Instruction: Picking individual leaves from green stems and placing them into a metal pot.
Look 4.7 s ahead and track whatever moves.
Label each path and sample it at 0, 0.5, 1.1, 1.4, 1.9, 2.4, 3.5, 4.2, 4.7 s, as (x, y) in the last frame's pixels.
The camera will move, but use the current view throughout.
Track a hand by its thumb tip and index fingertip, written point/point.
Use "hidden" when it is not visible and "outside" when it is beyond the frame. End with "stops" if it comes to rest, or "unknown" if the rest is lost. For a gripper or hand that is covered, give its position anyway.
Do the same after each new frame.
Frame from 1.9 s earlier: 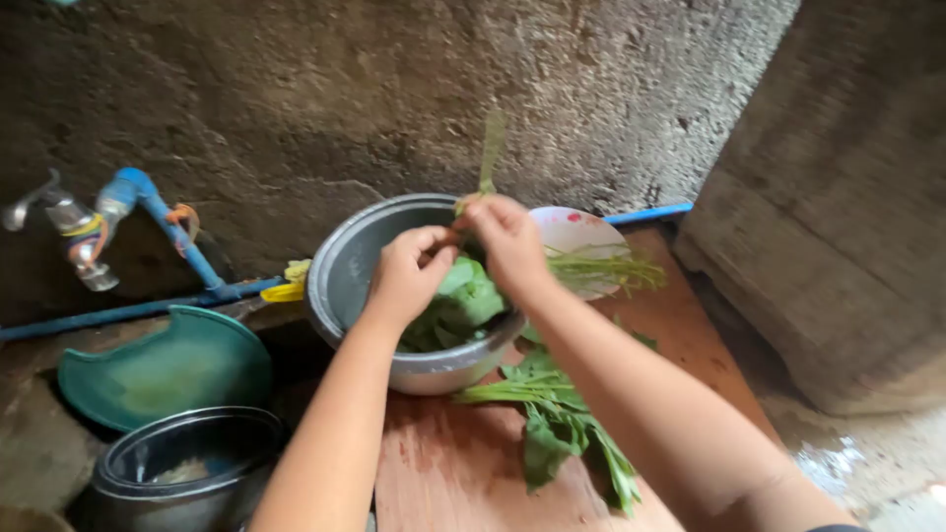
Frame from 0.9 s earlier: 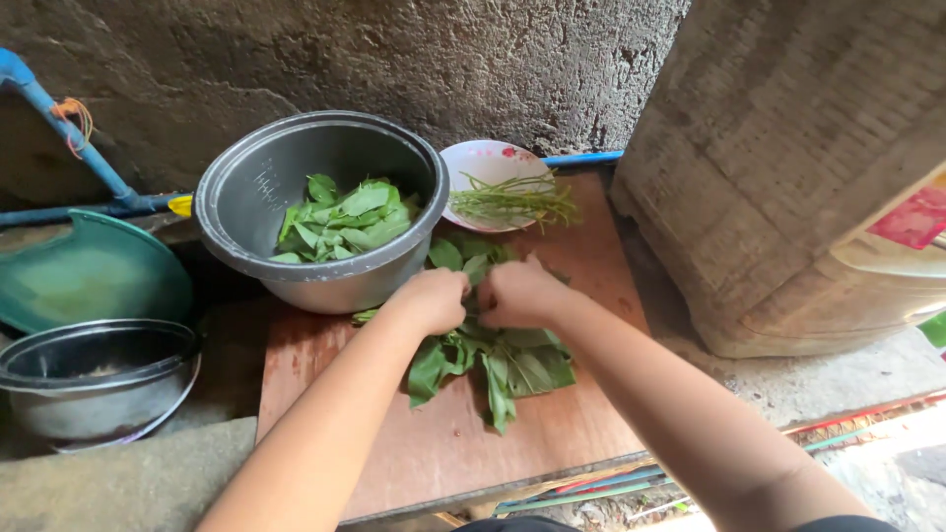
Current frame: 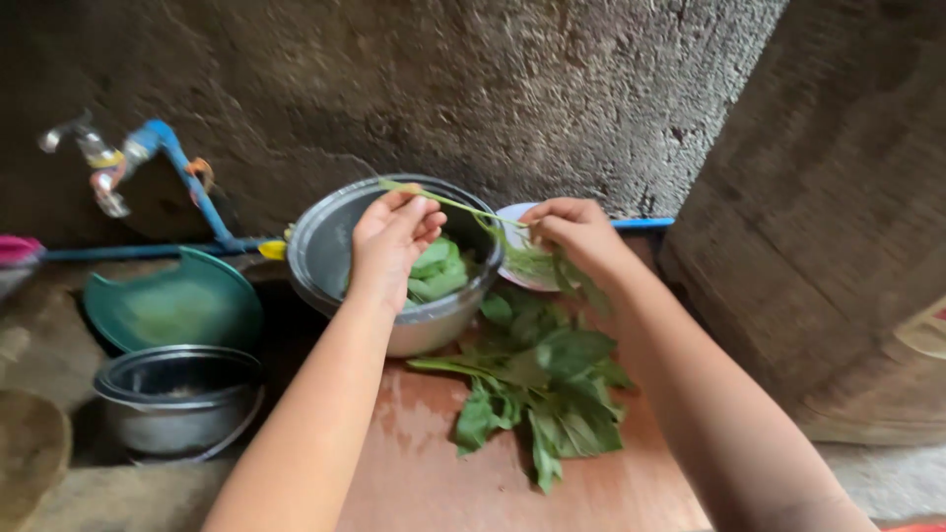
green vegetable stem: (480, 214) (370, 197) (392, 214) (395, 220) (346, 210) (389, 196) (371, 193) (374, 197) (370, 189)
left hand: (417, 200)/(418, 193) (369, 196)/(375, 198) (392, 216)/(403, 218) (395, 223)/(406, 232) (339, 201)/(353, 206) (397, 223)/(400, 226) (381, 216)/(392, 213) stops
right hand: (537, 225)/(526, 224) (397, 236)/(393, 229) (400, 232)/(403, 226) (404, 235)/(407, 234) (411, 240)/(403, 222) (402, 236)/(405, 230) (423, 233)/(415, 217) (414, 242)/(414, 238) (406, 248)/(410, 243)

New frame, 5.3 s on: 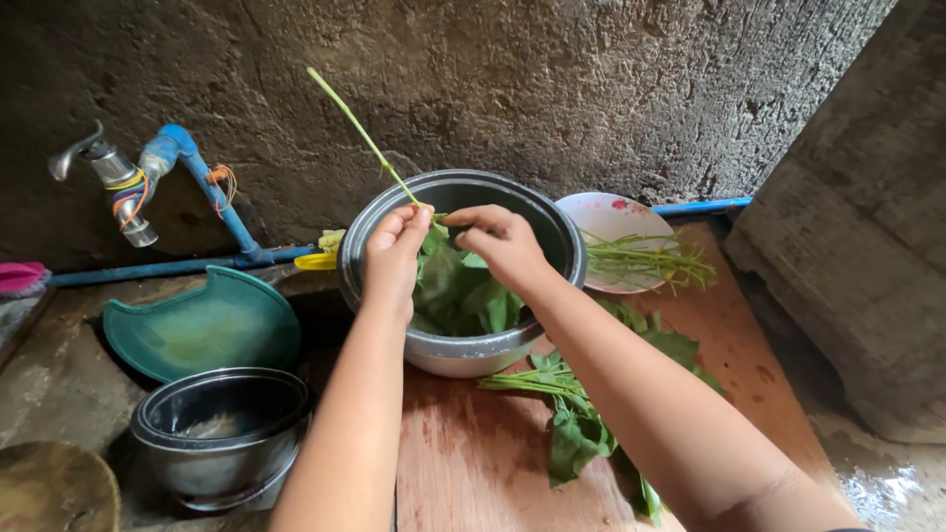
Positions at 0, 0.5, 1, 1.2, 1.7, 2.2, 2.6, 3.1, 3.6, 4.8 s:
green vegetable stem: (387, 166) (391, 169) (402, 159) (418, 156) (386, 172) (511, 157) (672, 187) hidden hidden hidden
green vegetable stem: hidden hidden hidden hidden hidden hidden hidden (614, 360) (640, 347) (562, 238)
left hand: (423, 213)/(429, 210) (432, 216)/(434, 217) (440, 218)/(440, 217) (446, 224)/(444, 224) (423, 215)/(427, 215) (496, 232)/(487, 229) (601, 265)/(623, 253) (586, 365)/(593, 363) (596, 367)/(586, 357) (551, 236)/(552, 237)
right hand: (467, 235)/(456, 224) (456, 250)/(461, 249) (456, 237)/(461, 212) (454, 240)/(462, 228) (471, 246)/(473, 242) (496, 217)/(491, 210) (683, 205)/(684, 198) (634, 341)/(613, 324) (659, 329)/(657, 319) (570, 277)/(573, 247)

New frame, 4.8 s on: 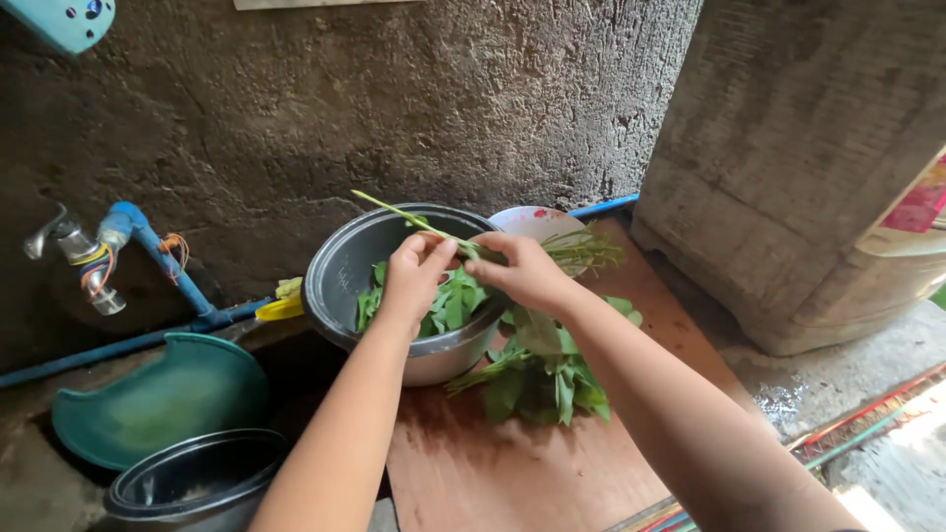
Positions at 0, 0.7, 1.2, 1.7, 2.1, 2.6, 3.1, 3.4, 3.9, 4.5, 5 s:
green vegetable stem: (458, 242) (389, 246) (416, 260) (415, 256) (396, 247) (419, 248) (402, 251) (403, 239) (394, 260) (387, 227) (388, 232)
left hand: (450, 243)/(452, 244) (380, 220)/(373, 218) (410, 244)/(408, 247) (414, 251)/(423, 257) (391, 238)/(405, 243) (416, 251)/(423, 260) (399, 246)/(409, 255) (399, 238)/(403, 232) (388, 243)/(401, 252) (386, 230)/(386, 224) (399, 239)/(402, 249)
right hand: (468, 270)/(469, 248) (457, 237)/(450, 223) (426, 248)/(422, 243) (425, 246)/(435, 253) (429, 237)/(423, 229) (424, 225)/(422, 228) (443, 218)/(438, 217) (419, 240)/(413, 231) (424, 236)/(424, 236) (415, 258)/(412, 253) (422, 246)/(418, 245)

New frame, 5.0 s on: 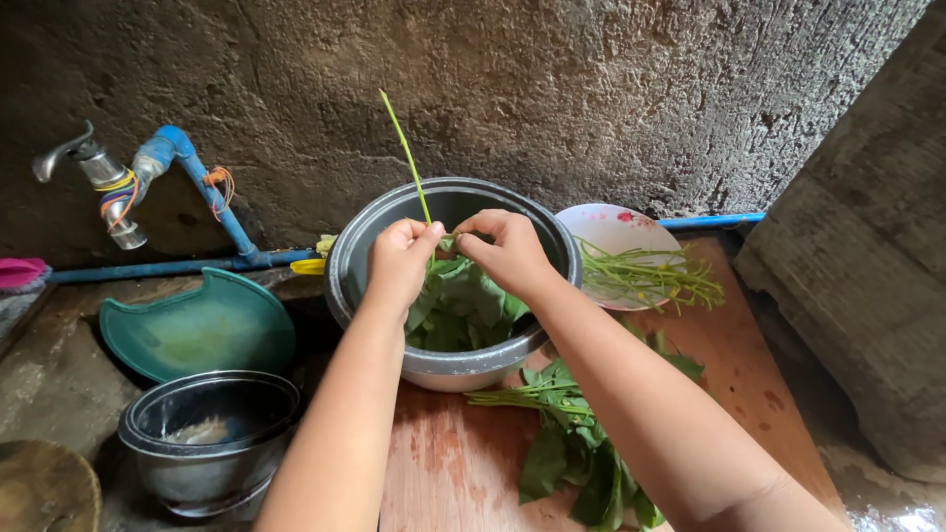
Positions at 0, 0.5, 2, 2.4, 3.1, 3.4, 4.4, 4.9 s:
green vegetable stem: (427, 216) (404, 210) (409, 210) (400, 194) (437, 198) (414, 193) (382, 177) (403, 172)
left hand: (439, 226)/(442, 237) (412, 213)/(426, 226) (415, 213)/(437, 217) (401, 203)/(420, 213) (443, 226)/(448, 230) (428, 217)/(437, 224) (410, 210)/(422, 214) (425, 214)/(433, 219)
right hand: (462, 240)/(459, 238) (502, 209)/(498, 223) (457, 257)/(437, 242) (442, 265)/(434, 261) (458, 246)/(460, 248) (480, 226)/(472, 229) (466, 245)/(453, 224) (447, 252)/(445, 240)

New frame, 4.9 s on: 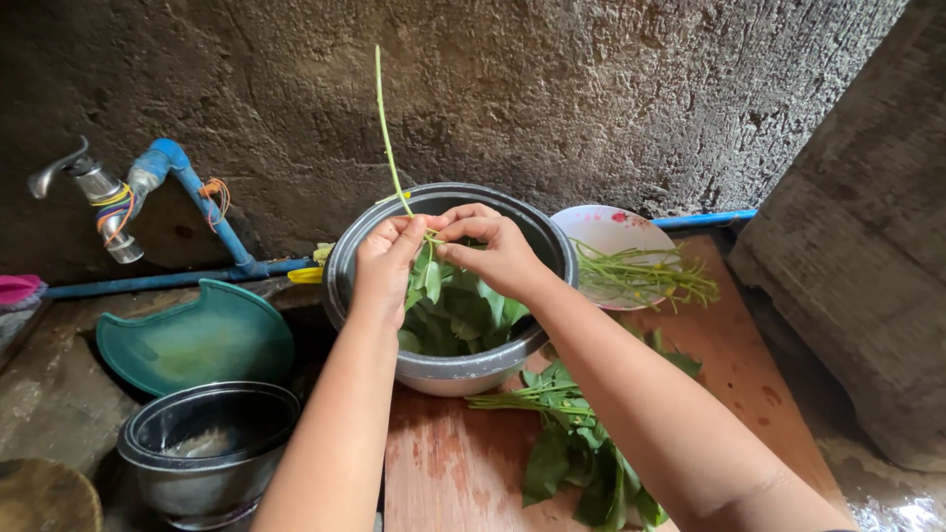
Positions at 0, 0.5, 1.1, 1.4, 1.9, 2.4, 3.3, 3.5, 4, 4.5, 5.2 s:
green vegetable stem: (396, 177) (356, 200) (401, 175) (386, 177) (385, 207) (366, 205) (367, 208) (372, 206) (395, 195) (400, 233) (397, 231)
left hand: (419, 218)/(427, 224) (393, 212)/(402, 215) (428, 225)/(434, 225) (423, 225)/(427, 228) (419, 229)/(438, 227) (437, 237)/(447, 234) (439, 240)/(443, 236) (444, 243)/(446, 242) (447, 249)/(454, 248) (453, 271)/(459, 272) (444, 252)/(439, 246)
right hand: (442, 256)/(439, 244) (458, 248)/(451, 251) (442, 261)/(443, 259) (452, 256)/(461, 261) (460, 239)/(448, 229) (450, 250)/(443, 243) (448, 259)/(451, 248) (453, 260)/(454, 252) (462, 244)/(466, 250) (456, 259)/(454, 249) (456, 261)/(452, 251)

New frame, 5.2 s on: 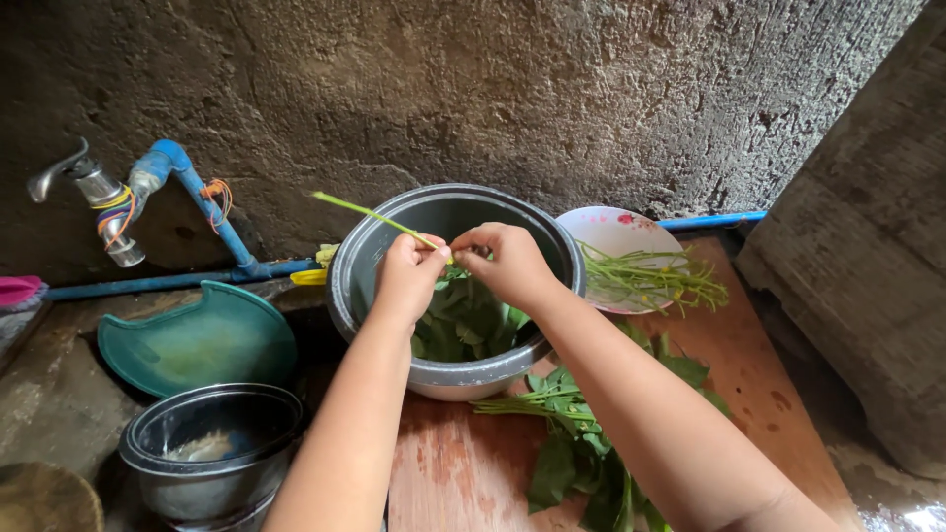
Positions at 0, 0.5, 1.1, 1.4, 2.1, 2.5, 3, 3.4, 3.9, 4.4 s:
green vegetable stem: (399, 228) (430, 223) (455, 215) (476, 206) (522, 215) (695, 131) hidden hidden hidden hidden
leafy green stem: hidden hidden hidden hidden hidden hidden (614, 372) (608, 348) (508, 225) (476, 264)
left hand: (447, 249)/(441, 243) (449, 258)/(449, 240) (455, 255)/(462, 251) (452, 259)/(458, 255) (505, 258)/(504, 254) (573, 270)/(574, 260) (585, 289)/(593, 296) (598, 290)/(594, 258) (486, 209)/(481, 199) (451, 225)/(452, 229)
right hand: (459, 259)/(455, 249) (457, 266)/(460, 260) (459, 261)/(465, 256) (482, 235)/(488, 235) (585, 201)/(577, 192) (673, 131)/(658, 123) (621, 347)/(602, 336) (629, 286)/(618, 284) (523, 139)/(525, 142) (504, 223)/(480, 221)

